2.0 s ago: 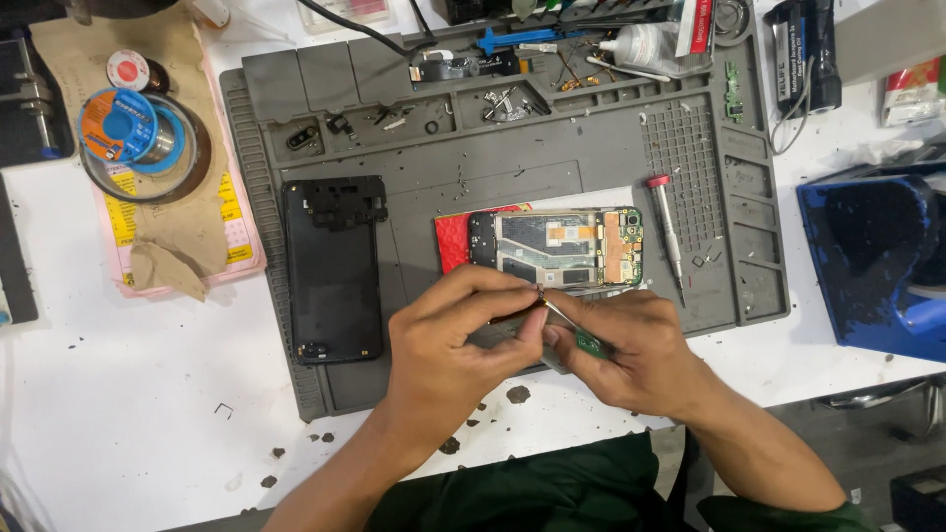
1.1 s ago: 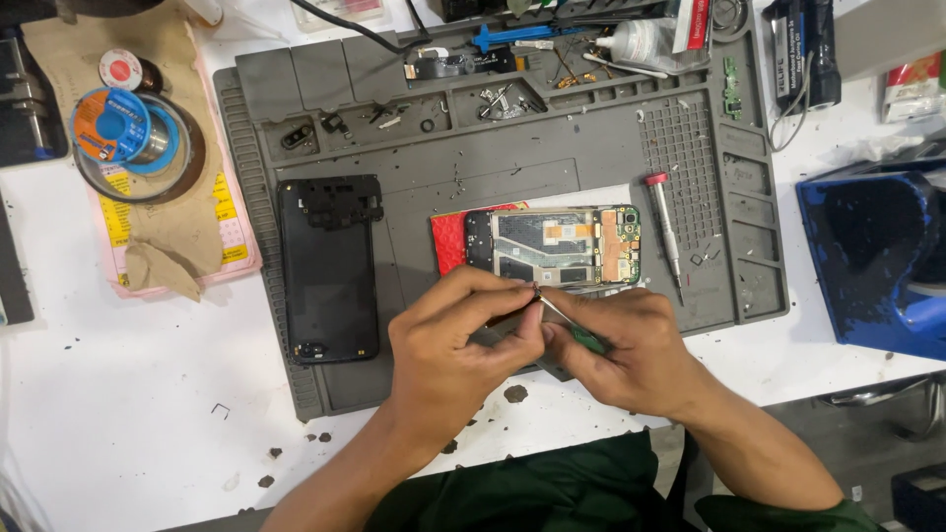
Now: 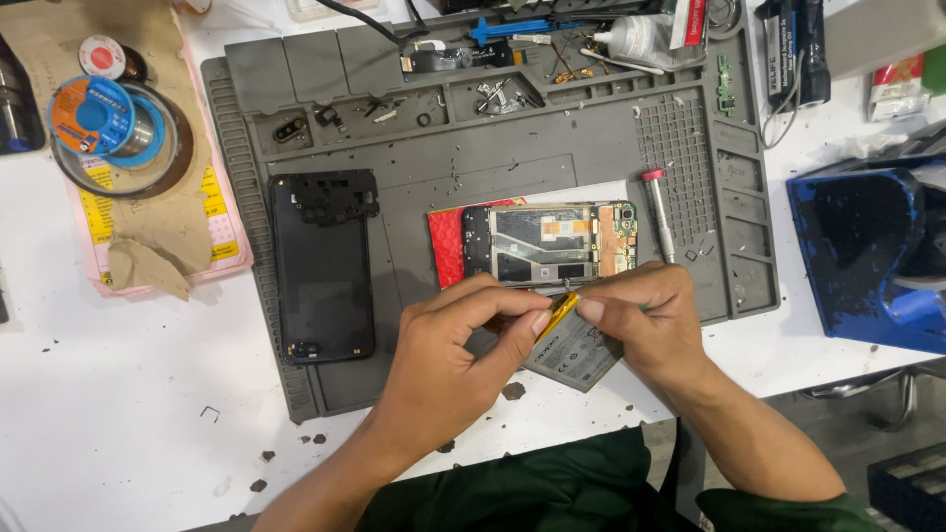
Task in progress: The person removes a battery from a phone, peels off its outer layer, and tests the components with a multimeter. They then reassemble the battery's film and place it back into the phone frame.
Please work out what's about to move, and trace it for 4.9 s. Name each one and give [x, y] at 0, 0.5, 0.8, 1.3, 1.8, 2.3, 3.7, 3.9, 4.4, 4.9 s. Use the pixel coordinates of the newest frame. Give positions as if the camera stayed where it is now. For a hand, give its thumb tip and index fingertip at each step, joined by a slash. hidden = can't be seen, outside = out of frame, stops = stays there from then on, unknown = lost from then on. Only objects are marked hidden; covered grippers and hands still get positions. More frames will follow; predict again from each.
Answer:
silver phone battery with yellow tape: [569, 347] [571, 347] [573, 349] [573, 349] [573, 348] [571, 347] [569, 347] [564, 338] [518, 290] [513, 294]
green-handled blade tool: [645, 307] [644, 306] [643, 311] [642, 316] [642, 317] hidden hidden hidden [580, 320] [572, 334]
left hand: [541, 319]/[551, 307] [546, 322]/[552, 307] [548, 324]/[555, 307] [549, 325]/[557, 308] [550, 325]/[557, 310] [553, 325]/[558, 310] [547, 320]/[554, 305] [549, 319]/[555, 305] [545, 295]/[544, 294] [543, 312]/[540, 313]
right hand: [582, 303]/[566, 312] [586, 301]/[569, 316] [586, 302]/[570, 317] [586, 306]/[570, 306] [585, 307]/[571, 314] [585, 309]/[572, 310] [588, 313]/[569, 305] [563, 330]/[565, 313] [554, 322]/[551, 281] [543, 329]/[540, 292]

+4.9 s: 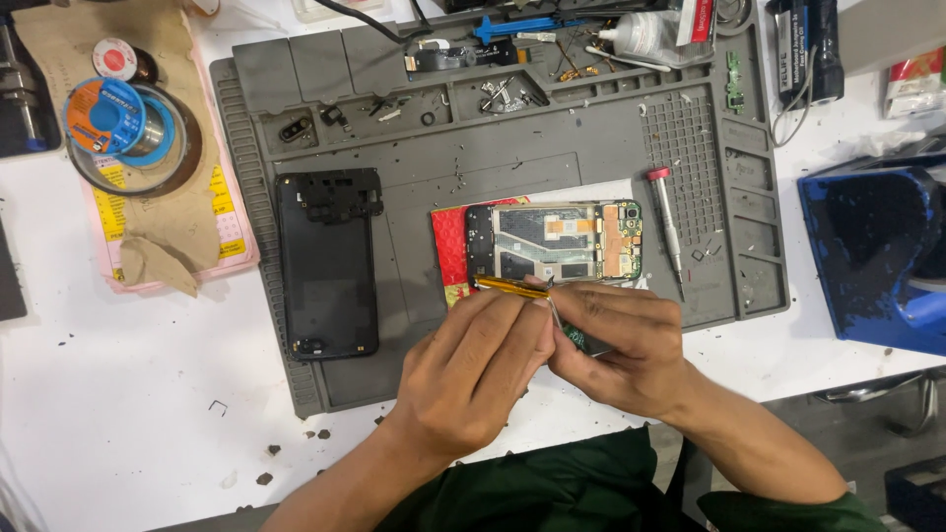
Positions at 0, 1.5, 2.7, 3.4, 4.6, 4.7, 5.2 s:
silver phone battery with yellow tape: [510, 293] [511, 326] [523, 336] [524, 343] [516, 341] [515, 337] [509, 329]
green-handled blade tool: [571, 334] [571, 400] stops
left hand: [539, 312]/[537, 313] [530, 333]/[520, 339] [534, 345]/[530, 342] [540, 351]/[506, 368] [534, 353]/[512, 362] [531, 351]/[504, 366] [526, 343]/[532, 325]
right hand: [542, 329]/[538, 292] [589, 318]/[591, 294] [619, 324]/[627, 308] [589, 341]/[598, 315] [581, 343]/[590, 319] [580, 338]/[586, 310] [580, 304]/[590, 296]

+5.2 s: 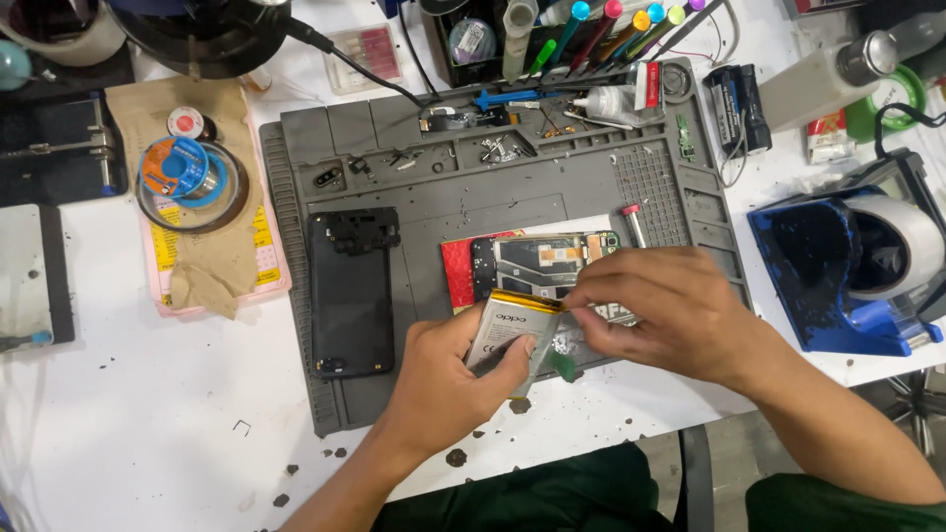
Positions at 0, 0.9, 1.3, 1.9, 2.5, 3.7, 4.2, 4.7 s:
silver phone battery with yellow tape: [511, 332] [518, 337] [516, 333] [514, 339] [511, 335] [522, 344] stops
left hand: [527, 345]/[531, 332] [532, 354]/[514, 365] [530, 349]/[527, 340] [531, 353]/[524, 344] [526, 350]/[499, 360] [540, 358]/[528, 345] [541, 359]/[520, 358] [543, 362]/[531, 349]
right hand: [570, 307]/[578, 297] [568, 324]/[571, 303] [571, 324]/[573, 302] [573, 336]/[572, 317] [562, 309]/[570, 294] [576, 325]/[554, 296] [574, 311]/[561, 311] [566, 317]/[549, 287]

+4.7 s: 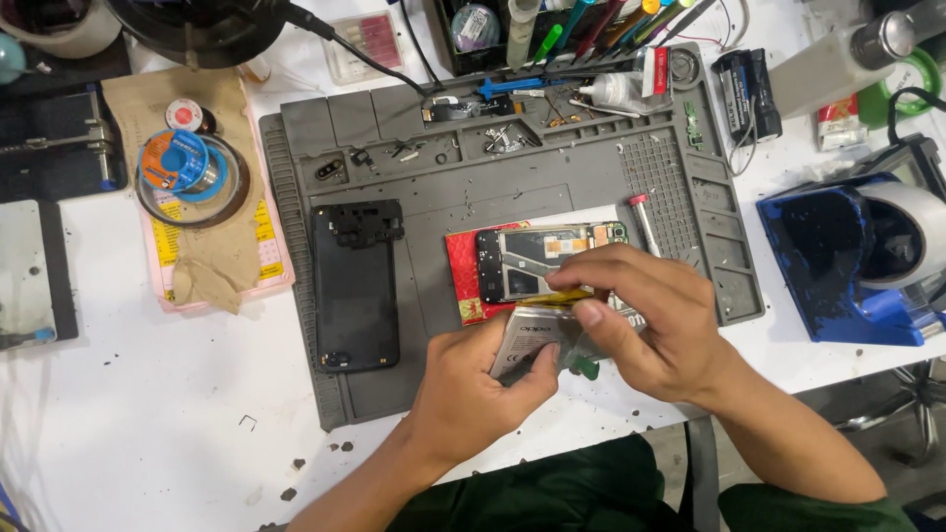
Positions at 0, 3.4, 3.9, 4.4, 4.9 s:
silver phone battery with yellow tape: [535, 335] [672, 346] [670, 352] [677, 338] [675, 395]
blue test lead with black clip: hidden hidden [935, 498] outside [745, 286]
left hand: [551, 354]/[539, 341] [555, 321]/[562, 335] [548, 316]/[552, 329] [553, 305]/[563, 313] [593, 340]/[599, 322]

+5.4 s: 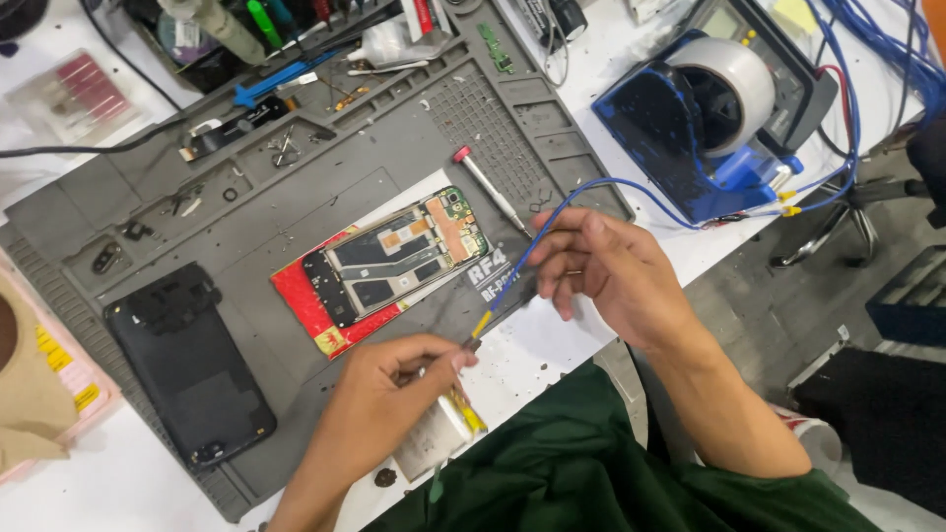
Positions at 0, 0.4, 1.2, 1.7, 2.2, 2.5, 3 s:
blue test lead with black clip: [550, 222] [543, 240] [612, 314] [572, 275] [575, 287] [565, 274] [568, 272]
blue test lead with red clip: [783, 204] [783, 204] [847, 209] [778, 235] [775, 238] [767, 219] [760, 224]
left hand: [464, 361]/[481, 374] [491, 409]/[493, 437] [443, 391]/[456, 383] [409, 347]/[420, 342] [414, 349]/[426, 346] [398, 349]/[412, 348] [403, 352]/[414, 348]
right hand: [592, 221]/[543, 229] [828, 193]/[798, 242] [821, 204]/[832, 181] [738, 245]/[742, 221] [727, 242]/[735, 225] [741, 229]/[755, 211] [742, 226]/[733, 220]

